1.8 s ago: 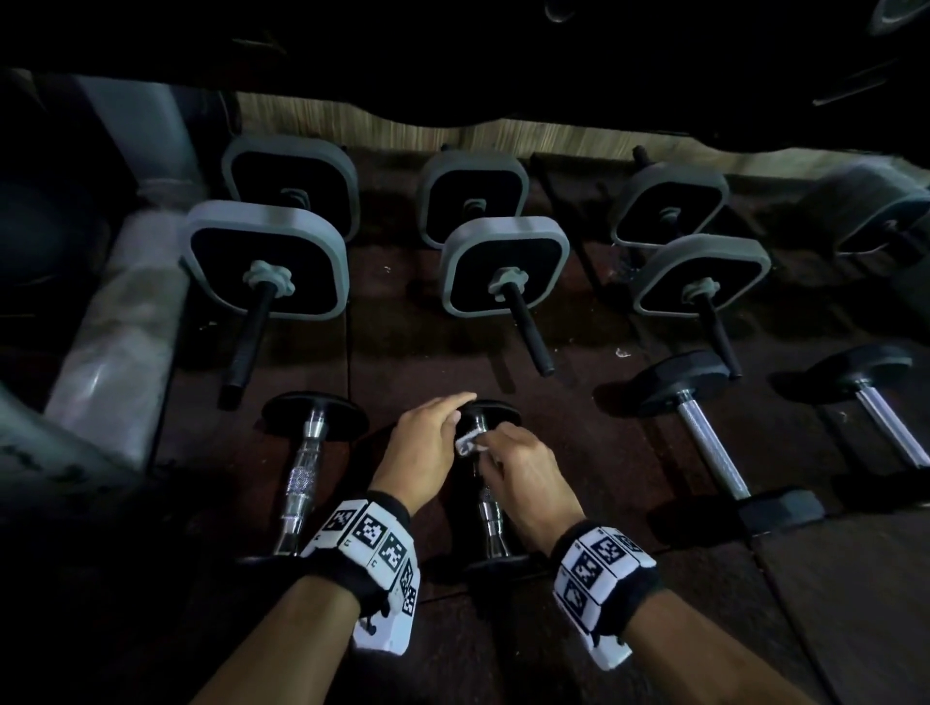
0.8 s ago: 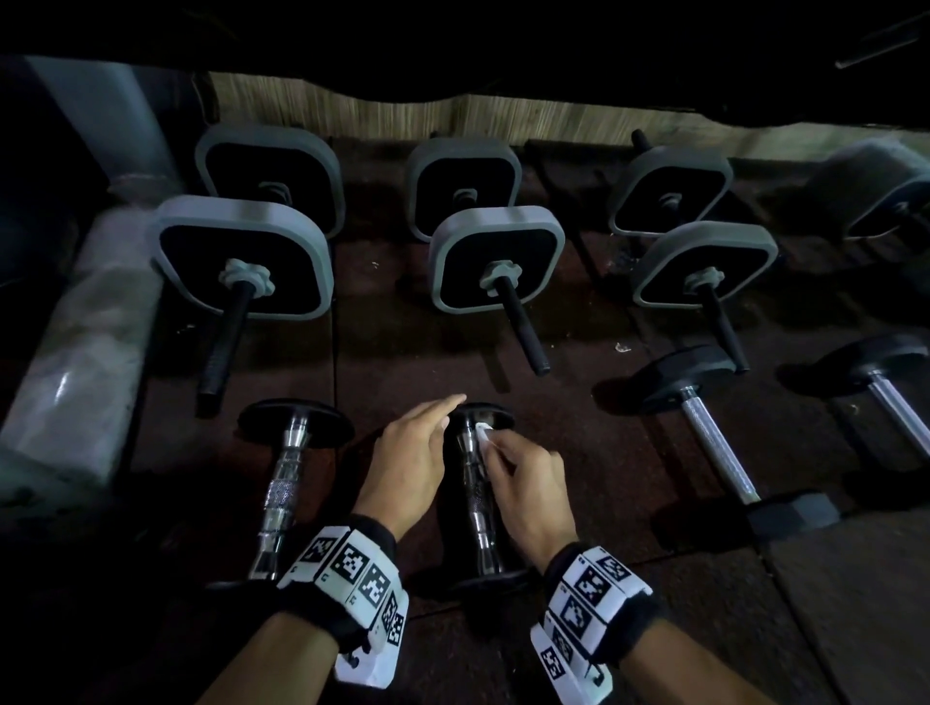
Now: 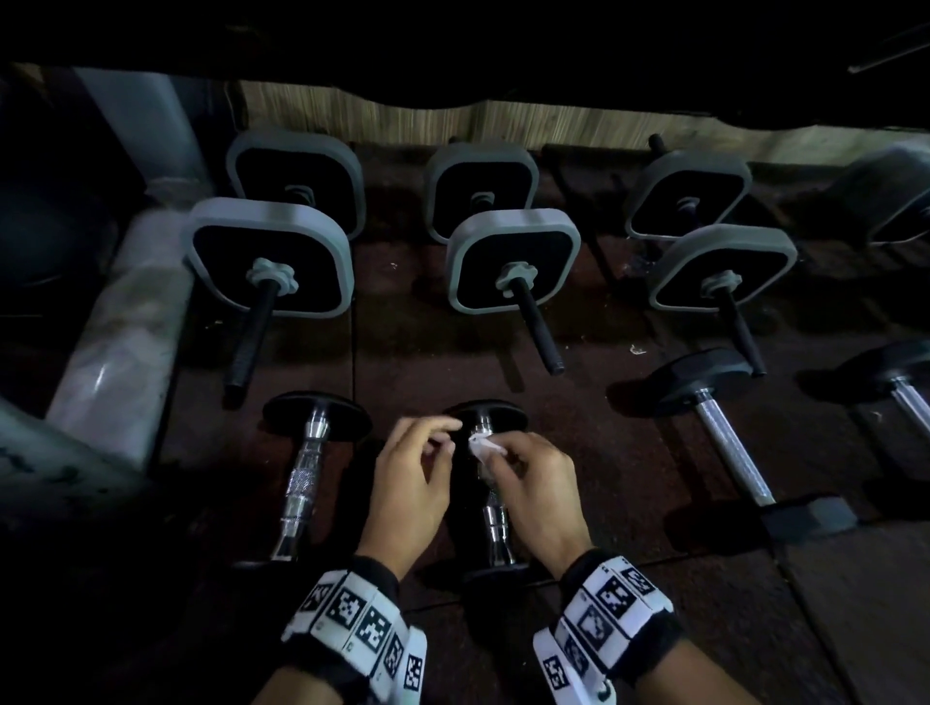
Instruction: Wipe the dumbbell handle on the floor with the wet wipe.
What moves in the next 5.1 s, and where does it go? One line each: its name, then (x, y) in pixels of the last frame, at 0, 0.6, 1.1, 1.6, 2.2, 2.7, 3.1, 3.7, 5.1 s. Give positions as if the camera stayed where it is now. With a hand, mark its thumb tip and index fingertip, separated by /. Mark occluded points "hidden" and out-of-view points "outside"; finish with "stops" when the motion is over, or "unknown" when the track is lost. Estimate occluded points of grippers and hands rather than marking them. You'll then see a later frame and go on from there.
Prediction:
white wet wipe: (484, 448) (480, 447) (470, 444) (468, 450) (484, 456) (517, 539) (507, 549) (493, 544) (491, 541)
left hand: (449, 442)/(460, 414) (465, 449)/(480, 453) (466, 445)/(482, 452) (463, 441)/(472, 446) (475, 450)/(480, 444) (465, 514)/(470, 499) (453, 514)/(471, 499) (465, 513)/(479, 510) (498, 524)/(503, 526)
right hand: (484, 447)/(477, 443) (511, 445)/(494, 452) (498, 465)/(490, 462) (497, 464)/(488, 460) (484, 453)/(481, 440) (511, 543)/(504, 553) (518, 552)/(512, 551) (488, 541)/(477, 539) (507, 496)/(491, 499)

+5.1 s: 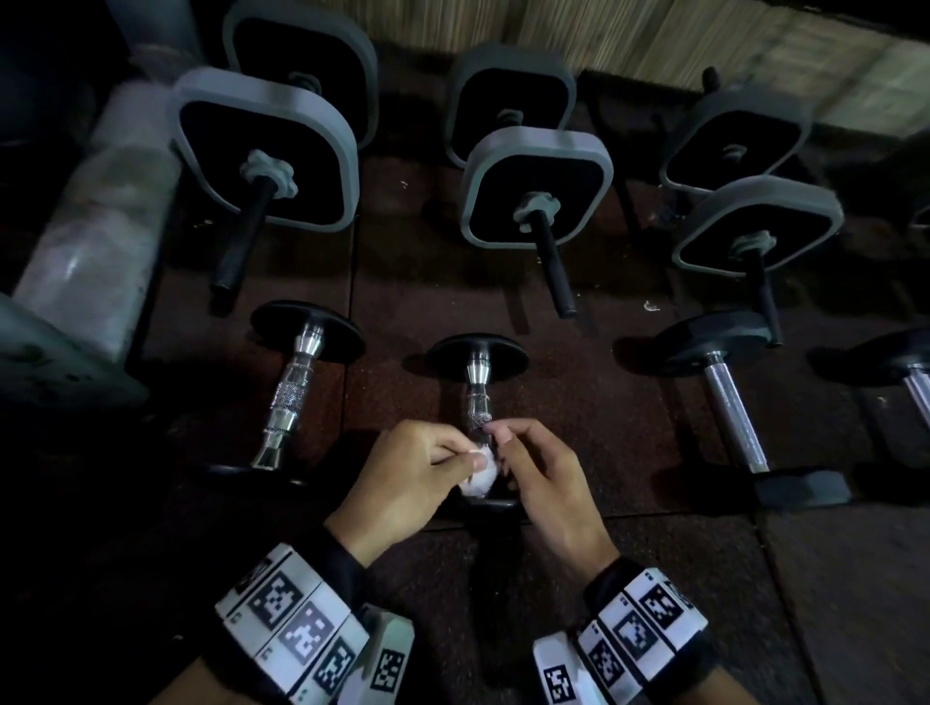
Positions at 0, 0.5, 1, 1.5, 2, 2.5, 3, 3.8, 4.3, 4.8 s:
white wet wipe: (480, 474) (510, 397) (503, 405) (506, 444) (493, 396) (474, 392) (470, 397) (463, 379) (464, 403) (466, 456)
left hand: (489, 458)/(494, 460) (479, 460)/(486, 465) (478, 470)/(483, 492) (478, 470)/(480, 488) (473, 469)/(476, 488) (475, 474)/(473, 479) (471, 476)/(460, 452) (460, 385)/(464, 384) (466, 415)/(482, 421) (461, 458)/(474, 469)
right hand: (502, 432)/(485, 434) (515, 395)/(508, 398) (497, 408)/(482, 413) (500, 445)/(493, 449) (489, 403)/(484, 398) (479, 398)/(465, 389) (470, 398)/(459, 395) (523, 413)/(504, 416) (527, 411)/(497, 422) (526, 414)/(496, 427)

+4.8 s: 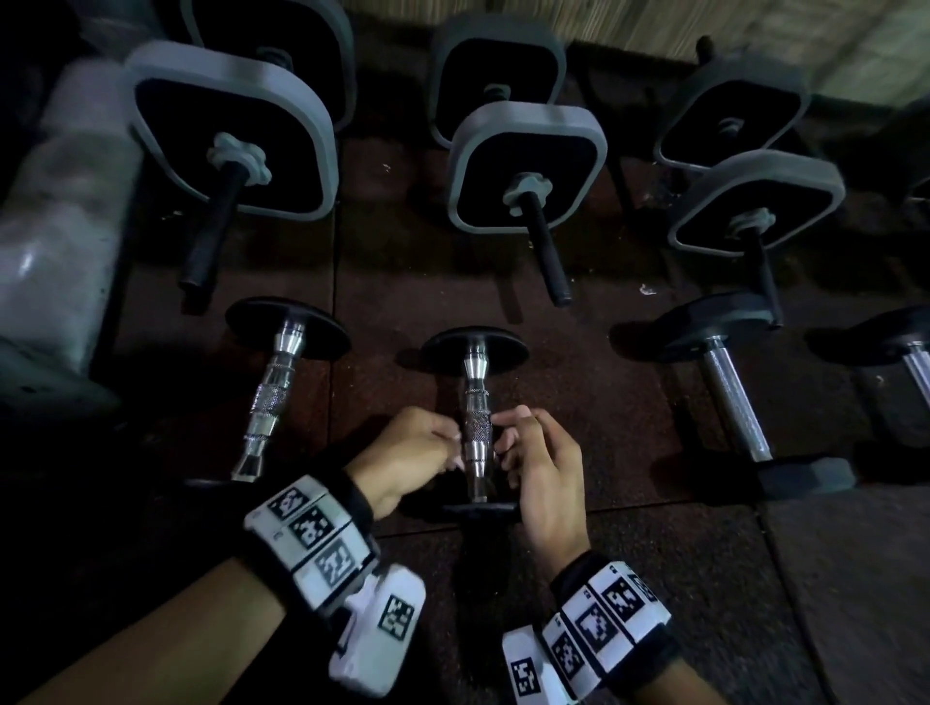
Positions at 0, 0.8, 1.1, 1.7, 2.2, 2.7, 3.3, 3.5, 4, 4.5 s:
white wet wipe: (461, 454) (456, 454) (455, 471) (426, 455) (280, 405) (284, 457) (250, 450) (236, 464) (229, 460) (233, 455)
left hand: (455, 455)/(469, 467) (449, 438)/(463, 428) (450, 458)/(473, 467) (424, 445)/(434, 448) (206, 407)/(200, 387) (202, 430)/(225, 427) (190, 427)/(228, 421) (178, 431)/(227, 419) (202, 439)/(230, 433) (232, 456)/(253, 458)
right hand: (522, 409)/(491, 424) (524, 409)/(491, 427) (521, 409)/(489, 427) (480, 414)/(471, 404) (292, 404)/(293, 397) (273, 459)/(270, 473) (250, 448)/(237, 444) (237, 457)/(227, 457) (231, 447)/(216, 451) (291, 420)/(294, 391)

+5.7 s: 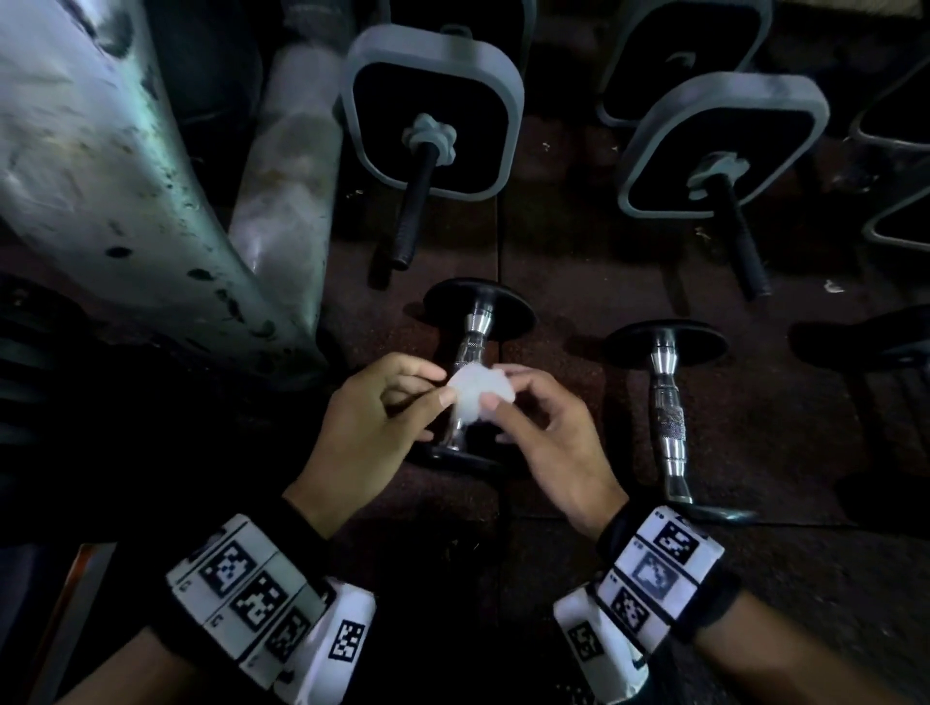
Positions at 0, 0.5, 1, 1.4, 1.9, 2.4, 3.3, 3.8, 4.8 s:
white wet wipe: (478, 391) (500, 337) (474, 324) (474, 340) (485, 339) (469, 318) (509, 360) (493, 355) (484, 414)
left hand: (450, 392)/(447, 379) (442, 393)/(458, 375) (442, 392)/(456, 376) (445, 346)/(455, 322) (456, 331)/(464, 334) (473, 316)/(470, 329) (429, 381)/(446, 373) (417, 389)/(444, 374) (413, 392)/(436, 375)
right hand: (484, 405)/(484, 400) (495, 334)/(486, 336) (478, 329)/(468, 315) (484, 336)/(471, 323) (483, 375)/(480, 357) (479, 374)/(474, 360) (517, 356)/(510, 355) (488, 357)/(468, 354) (482, 417)/(474, 406)

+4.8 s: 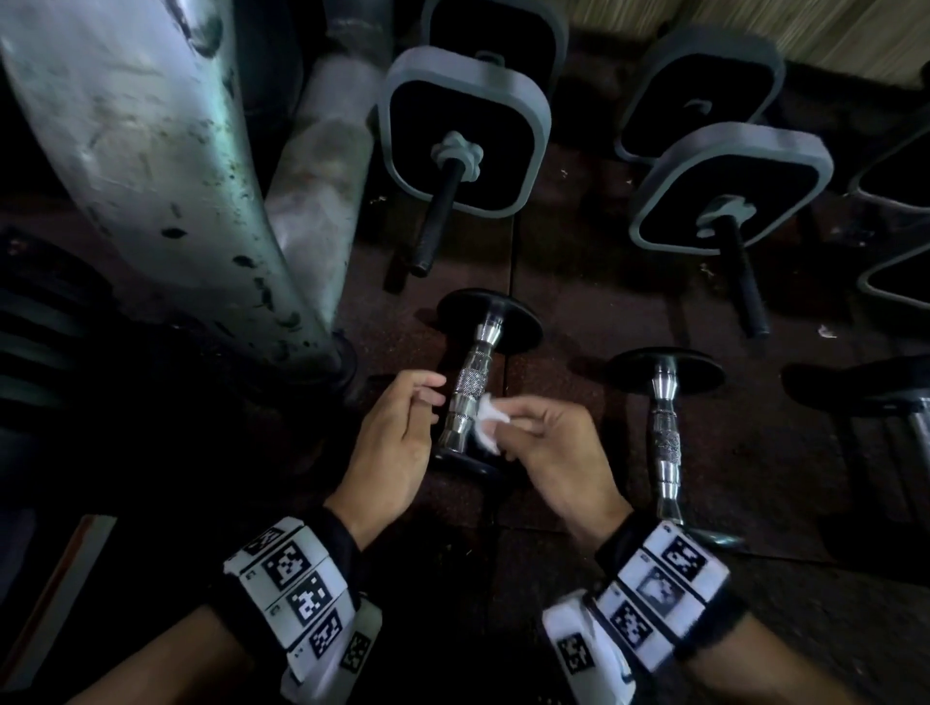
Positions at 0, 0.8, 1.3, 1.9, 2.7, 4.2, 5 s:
white wet wipe: (488, 423) (475, 359) (470, 346) (446, 378) (465, 358) (449, 395) (457, 403)
left hand: (421, 395)/(445, 381) (419, 396)/(442, 382) (417, 396)/(437, 380) (436, 381)/(446, 375) (470, 354)/(458, 376) (446, 382)/(461, 394) (448, 394)/(460, 395)
right hand: (486, 426)/(480, 414) (477, 369)/(467, 357) (472, 354)/(458, 344) (491, 380)/(488, 367) (500, 362)/(489, 344) (511, 370)/(497, 345) (474, 393)/(484, 358)

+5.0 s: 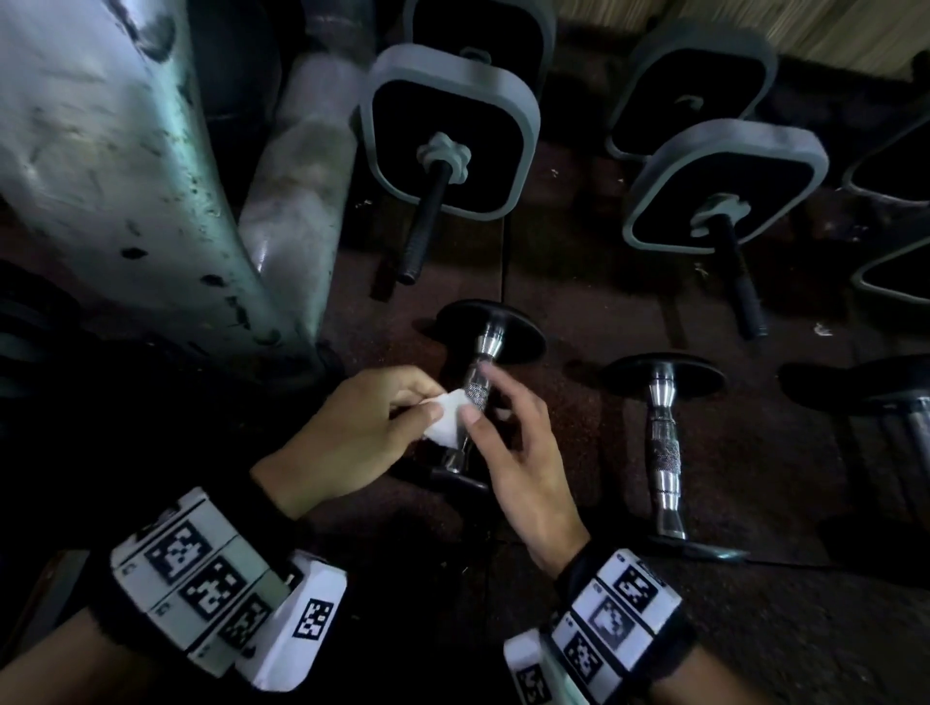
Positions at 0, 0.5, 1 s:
white wet wipe: (449, 417) (482, 407) (493, 424)
left hand: (439, 409)/(452, 410) (429, 406)/(444, 402) (416, 410)/(440, 407)
right hand: (467, 407)/(476, 370) (482, 424)/(476, 403) (494, 416)/(485, 417)

